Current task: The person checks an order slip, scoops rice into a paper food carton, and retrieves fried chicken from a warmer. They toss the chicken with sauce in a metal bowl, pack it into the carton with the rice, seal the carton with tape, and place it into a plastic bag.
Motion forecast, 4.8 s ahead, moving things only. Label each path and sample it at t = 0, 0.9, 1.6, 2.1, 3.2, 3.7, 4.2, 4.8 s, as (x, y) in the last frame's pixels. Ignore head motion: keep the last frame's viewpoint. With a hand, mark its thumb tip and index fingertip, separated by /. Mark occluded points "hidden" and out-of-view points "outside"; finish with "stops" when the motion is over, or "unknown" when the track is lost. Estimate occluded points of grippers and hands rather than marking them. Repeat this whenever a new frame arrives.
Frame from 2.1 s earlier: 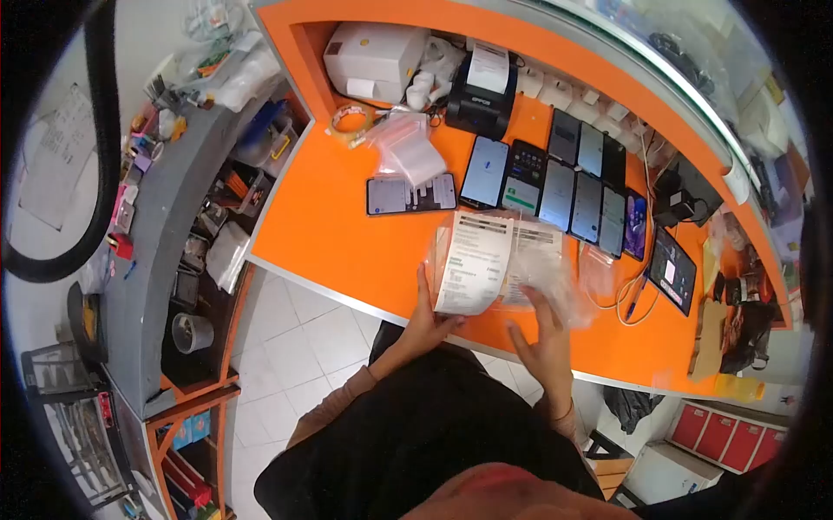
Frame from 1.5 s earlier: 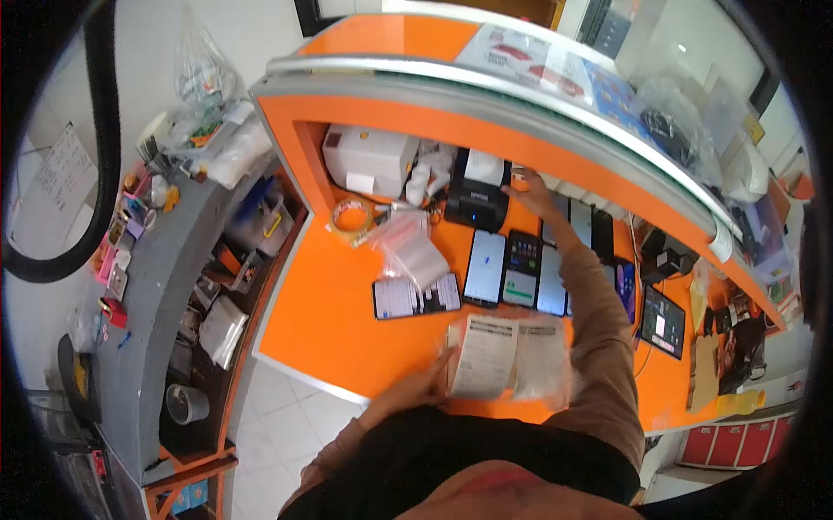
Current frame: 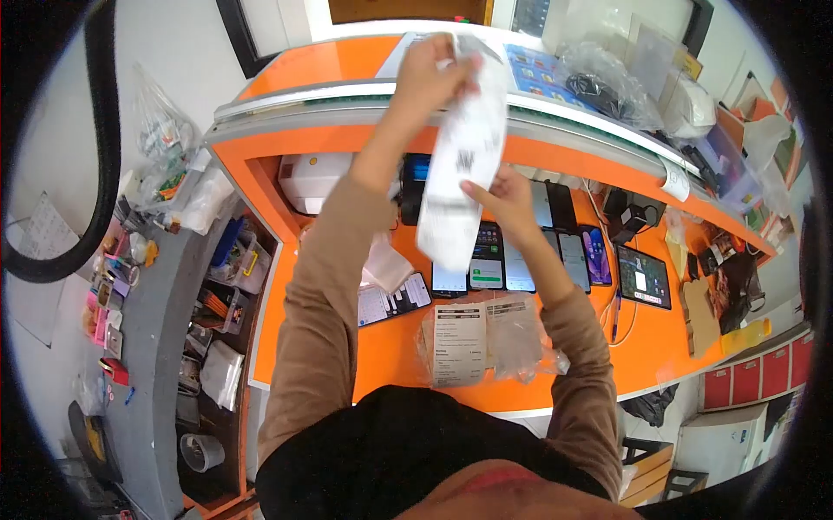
white printed order slip: (466, 153) (432, 164) (420, 240) (612, 363) (134, 400) (99, 358) (103, 309) (107, 330)
small orange sauce packet: (150, 253) (150, 253) (150, 253) (150, 253) (150, 253) (161, 252) (147, 267) (123, 301)
left hand: (484, 64)/(473, 52) (495, 85)/(502, 77) (460, 91)/(430, 57) (439, 133)/(418, 108) (138, 404)/(146, 392) (103, 363)/(111, 357) (106, 306)/(109, 308) (112, 326)/(113, 326)
right hand: (467, 185)/(466, 169) (449, 160)/(428, 174) (435, 233)/(426, 237) (620, 374)/(616, 350) (146, 389)/(144, 385) (159, 241)/(163, 230) (142, 250)/(145, 256) (115, 306)/(115, 305)

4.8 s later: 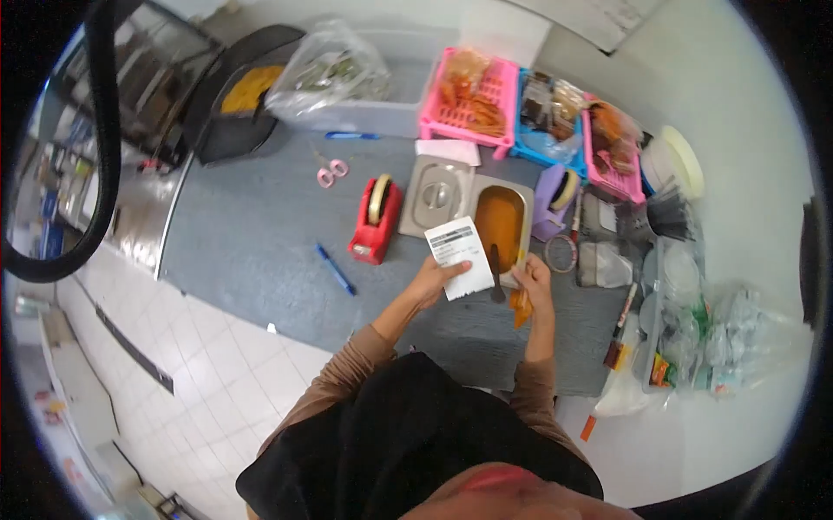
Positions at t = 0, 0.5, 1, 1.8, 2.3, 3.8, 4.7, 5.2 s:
white printed order slip: (459, 257) (259, 417) (258, 403) (277, 289) (268, 341) (50, 317) (33, 253) hidden
metal pan of orange sauce: (500, 226) (264, 370) (245, 372) (281, 265) (282, 269) hidden hidden hidden
small orange sauce packet: (521, 305) (330, 443) (277, 390) (317, 291) (306, 286) hidden hidden hidden
left hand: (469, 265)/(470, 249) (267, 431)/(263, 408) (261, 408)/(260, 401) (279, 292)/(278, 289) (268, 340)/(270, 336) (48, 325)/(46, 311) (28, 251)/(28, 242) unknown
right hand: (513, 268)/(513, 258) (308, 425)/(303, 392) (265, 388)/(263, 378) (305, 276)/(312, 273) (311, 278)/(327, 282) (62, 322)/(56, 302) (31, 245)/(29, 243) unknown

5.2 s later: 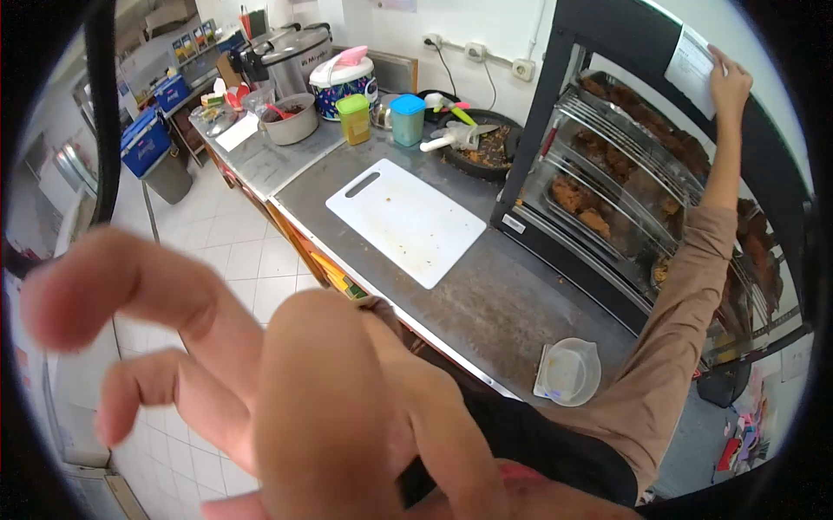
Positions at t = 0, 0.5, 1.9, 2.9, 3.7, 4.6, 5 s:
white printed order slip: (694, 71) (631, 25) hidden hidden hidden hidden hidden
red and white paper food carton: (237, 95) (237, 95) (237, 95) (218, 93) (301, 144) (321, 137) (321, 137)
pink rice scoop: (349, 58) (349, 58) (349, 58) (349, 58) (349, 58) (324, 57) (304, 61)
left hand: outside/(71, 334) (219, 209)/(145, 157) (168, 104)/(170, 102) (201, 108)/(211, 106) (260, 94)/(270, 92) (332, 66)/(333, 65) (308, 78)/(308, 73)
right hand: (714, 56)/(709, 44) (645, 15)/outside (195, 109)/(194, 107) (217, 109)/(218, 102) (294, 150)/(304, 164) (294, 123)/(298, 116) (298, 111)/(309, 102)

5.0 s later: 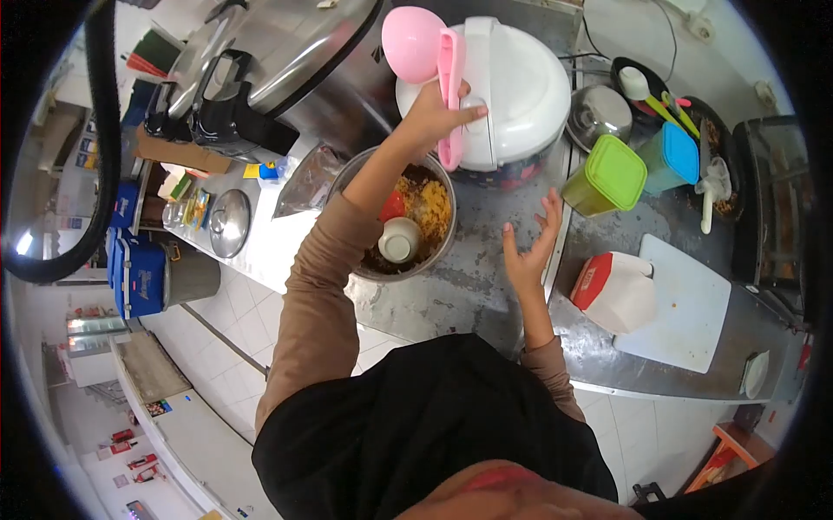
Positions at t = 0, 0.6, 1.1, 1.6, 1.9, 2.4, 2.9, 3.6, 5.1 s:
pink rice scoop: (427, 58) (391, 3) (452, 56) (439, 100) (449, 140) (472, 140) (485, 155) (490, 156) (480, 166)
floral rice cooker with white lid: (492, 104) (469, 109) (476, 123) (480, 129) (480, 130) (480, 131) (478, 134) (479, 134) (472, 145)
left hand: (486, 118)/(465, 98) (427, 8)/(433, 23) (431, 52)/(459, 27) (438, 90)/(464, 80) (444, 129)/(466, 127) (459, 129)/(466, 120) (463, 180)/(474, 160) (440, 182)/(439, 182) (450, 176)/(455, 173)
right hand: (511, 224)/(542, 200) (474, 149)/(508, 85) outside (474, 217)/(561, 190) (461, 209)/(548, 177) (457, 205)/(554, 183) (461, 203)/(551, 183) (462, 202)/(556, 182) (461, 222)/(531, 195)

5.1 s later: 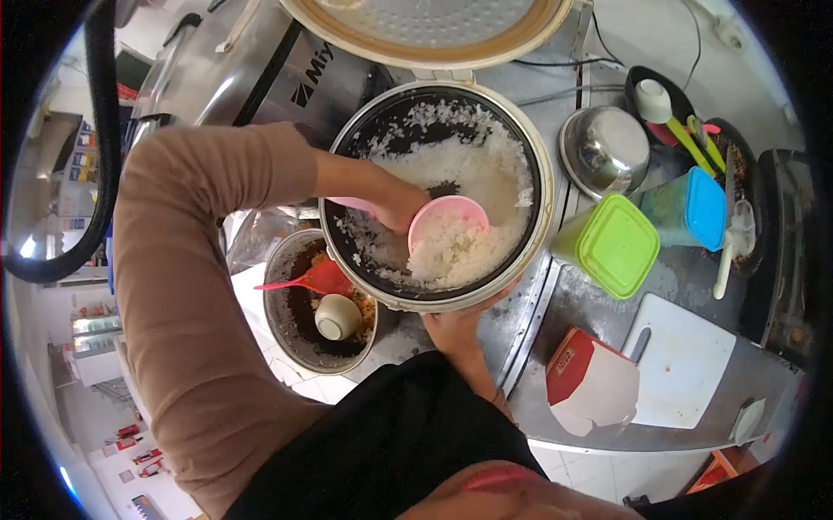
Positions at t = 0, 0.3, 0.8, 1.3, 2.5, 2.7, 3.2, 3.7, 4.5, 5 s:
pink rice scoop: (442, 227) (452, 229) (454, 225) (448, 186) (392, 186) (409, 243) (596, 401) (592, 396) (623, 396) (453, 174)
left hand: (408, 236)/(417, 228) (429, 228)/(442, 209) (402, 228)/(413, 228) (421, 190)/(416, 160) (361, 238)/(352, 221) (407, 314)/(413, 302) (589, 383)/(620, 370) (587, 382)/(603, 374) (614, 387)/(631, 369) (422, 170)/(438, 134)
right hand: (416, 298)/(500, 275) (415, 299)/(491, 268) (418, 295)/(510, 268) (425, 302)/(522, 267) (463, 398)/(502, 434) (522, 403)/(588, 446) (548, 390)/(614, 395) (550, 391)/(612, 401) (551, 381)/(615, 386) (449, 350)/(522, 322)

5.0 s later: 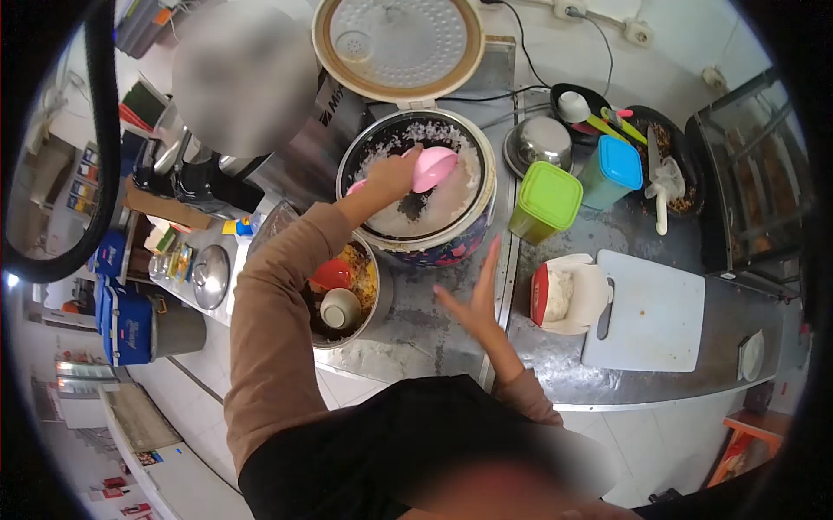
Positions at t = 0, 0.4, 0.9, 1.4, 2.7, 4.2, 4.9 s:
pink rice scoop: (427, 170) (441, 196) (461, 161) (574, 242) (453, 130) (434, 146) (434, 146)
left hand: (406, 169)/(415, 145) (413, 209)/(423, 195) (432, 195)/(446, 191) (529, 236)/(565, 210) (449, 156)/(424, 124) (706, 280)/(710, 276) (648, 346)/(654, 338)
right hand: (440, 286)/(488, 242) (429, 253)/(489, 214) (475, 344)/(512, 323) (649, 357)/(683, 356) (535, 313)/(597, 332) (714, 260)/(710, 242) (655, 239)/(627, 213)

